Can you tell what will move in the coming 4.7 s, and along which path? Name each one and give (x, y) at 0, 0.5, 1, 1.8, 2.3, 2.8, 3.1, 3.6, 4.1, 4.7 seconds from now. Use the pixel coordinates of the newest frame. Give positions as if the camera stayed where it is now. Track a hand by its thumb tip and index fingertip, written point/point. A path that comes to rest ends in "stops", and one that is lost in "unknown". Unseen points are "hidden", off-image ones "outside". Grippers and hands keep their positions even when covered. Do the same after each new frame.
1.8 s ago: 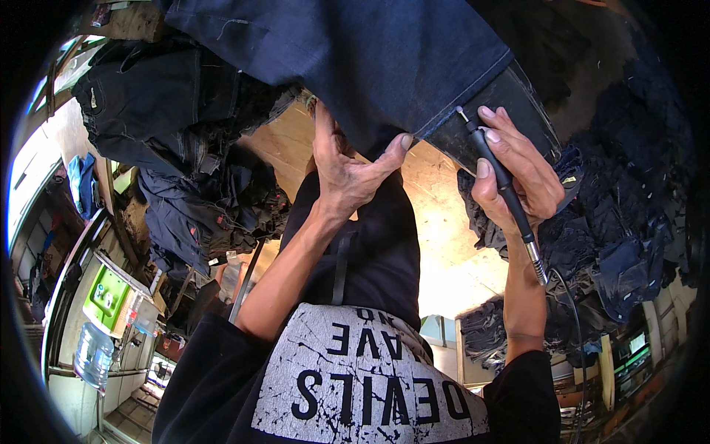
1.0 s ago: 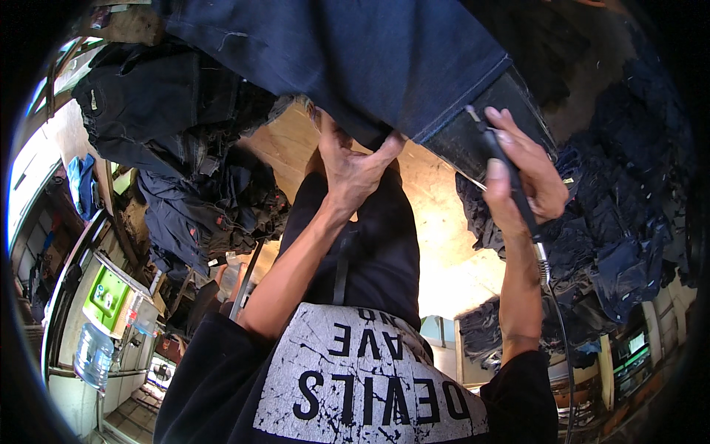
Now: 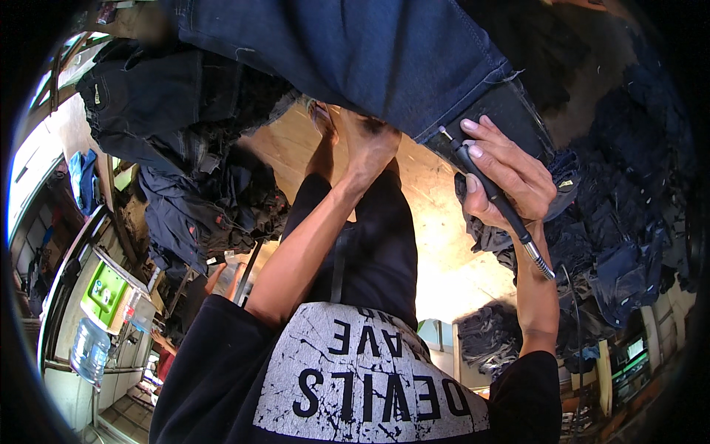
black corded rotary grinder pen: (494, 194) (499, 190) (504, 185) (511, 176) (571, 188) (506, 83) (553, 182) (511, 297) (466, 285) (426, 296)
dark blue denim shorts: (361, 53) (359, 55) (355, 59) (351, 65) (354, 50) (381, 10) (412, 45) (494, 184) (521, 192) (521, 192)
dark blue denim shorts with red thread: (159, 102) (159, 102) (159, 102) (159, 102) (159, 102) (159, 102) (159, 102) (159, 102) (159, 102) (170, 82)
left hand: (402, 109)/(379, 88) (413, 107)/(380, 80) (389, 110)/(370, 81) (419, 128)/(399, 93) (396, 127)/(382, 90) outside outside (425, 202)/(426, 186) (66, 204)/(70, 203) (169, 60)/(143, 46)
right hand: (471, 171)/(470, 146) (479, 167)/(478, 139) (488, 164)/(489, 134) (494, 158)/(500, 128) (586, 163)/(585, 124) (474, 29)/(496, 18) (562, 155)/(567, 148) (524, 267)/(535, 269) (469, 233)/(488, 226) (421, 268)/(435, 267)

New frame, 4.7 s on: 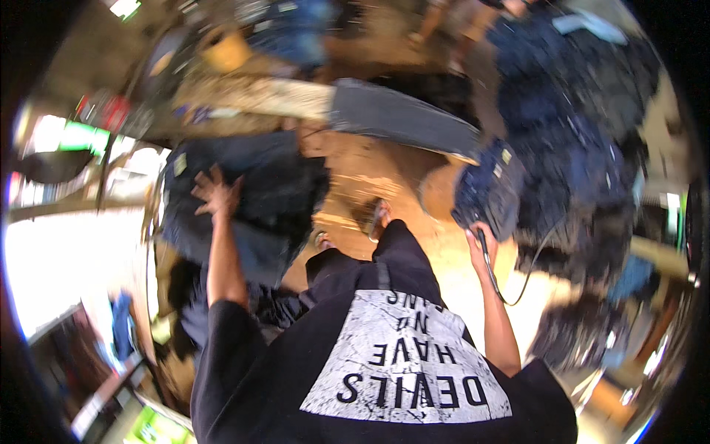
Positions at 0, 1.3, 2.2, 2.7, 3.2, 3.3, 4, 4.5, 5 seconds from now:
black corded rotary grinder pen: (484, 246) (410, 139) (413, 113) (392, 119) (388, 120) (388, 120) (390, 117) stops
dark blue denim shorts with red thread: (238, 200) (422, 128) (368, 117) (368, 111) stops
left hand: (240, 179)/(213, 166) (373, 97)/(381, 93) (363, 119)/(340, 99) (355, 120)/(332, 101) (357, 115)/(332, 100) stops
right hand: (469, 233)/(475, 226) (398, 137)/(410, 121) (398, 109)/(395, 99) (374, 120)/(369, 108) (372, 122)/(366, 110) (372, 122)/(366, 109) (375, 120)/(368, 107) (376, 117)/(370, 105) (378, 114)/(372, 101)

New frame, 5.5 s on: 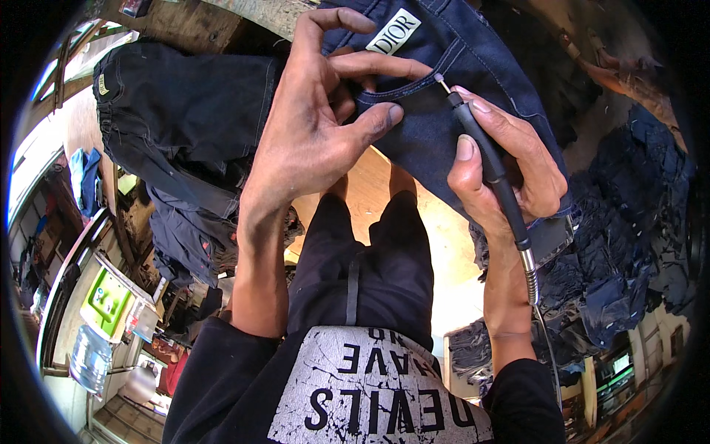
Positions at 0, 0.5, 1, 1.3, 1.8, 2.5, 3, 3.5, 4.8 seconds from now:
black corded rotary grinder pen: (495, 168) (498, 164) (504, 160) (507, 158) (518, 160) (559, 180) (568, 218) (505, 251) (498, 252)
dark blue denim shorts with red thread: (453, 81) (452, 83) (449, 86) (448, 86) (448, 104) (395, 54) (416, 94) (413, 105) (408, 112)
left hand: (394, 104)/(363, 24) (398, 113)/(375, 32) (390, 114)/(382, 36) (391, 118)/(388, 40) (414, 113)/(393, 39) (440, 124)/(424, 114) (450, 187)/(428, 161) (433, 179)/(426, 175) (433, 166)/(423, 166)
right hand: (464, 134)/(475, 100) (469, 130)/(483, 96) (477, 127)/(494, 93) (477, 122)/(495, 90) (493, 123)/(503, 95) (525, 122)/(549, 102) (549, 149)/(562, 129) (485, 220)/(491, 206) (480, 223)/(484, 207)

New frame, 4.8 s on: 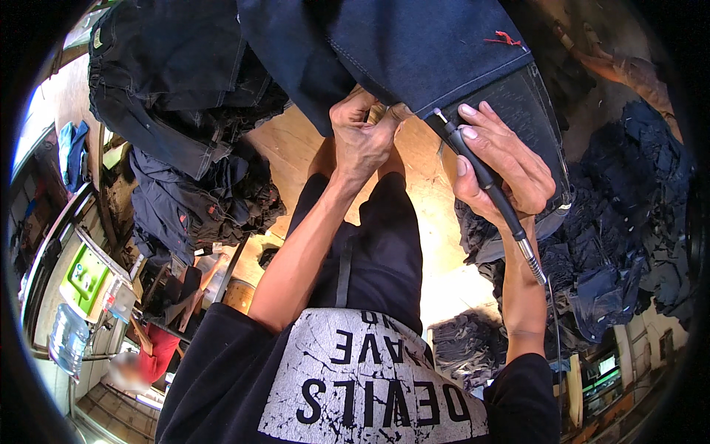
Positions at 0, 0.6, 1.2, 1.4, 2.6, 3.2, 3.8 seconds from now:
black corded rotary grinder pen: (486, 183) (494, 180) (495, 185) (493, 185) (510, 179) (514, 176) (521, 172)
left hand: (410, 102)/(399, 103) (405, 101)/(398, 102) (397, 103)/(402, 101) (401, 100)/(405, 97) (408, 106)/(399, 93) (412, 110)/(380, 79) (421, 125)/(384, 81)
right hand: (462, 152)/(465, 126) (473, 147)/(477, 123) (467, 154)/(474, 129) (465, 155)/(471, 130) (492, 150)/(495, 122) (492, 147)/(502, 122) (504, 142)/(514, 116)

